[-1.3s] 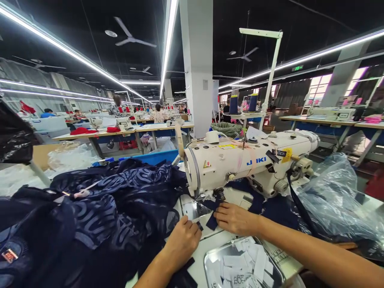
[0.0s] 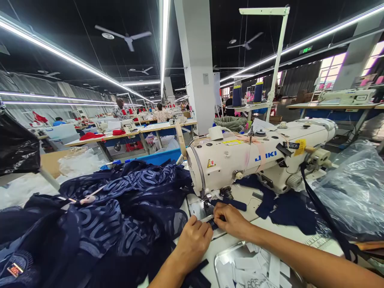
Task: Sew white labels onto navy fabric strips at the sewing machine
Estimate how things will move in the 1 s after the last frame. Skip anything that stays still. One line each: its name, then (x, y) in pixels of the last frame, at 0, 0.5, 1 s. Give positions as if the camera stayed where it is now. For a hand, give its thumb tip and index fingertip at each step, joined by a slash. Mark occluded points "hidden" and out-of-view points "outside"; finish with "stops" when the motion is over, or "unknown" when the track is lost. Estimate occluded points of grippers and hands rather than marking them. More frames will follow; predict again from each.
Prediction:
left hand: (209, 228)/(209, 233) (208, 229)/(208, 234) (206, 239)/(206, 243)
right hand: (217, 220)/(219, 226) (217, 221)/(214, 227) (223, 230)/(214, 230)

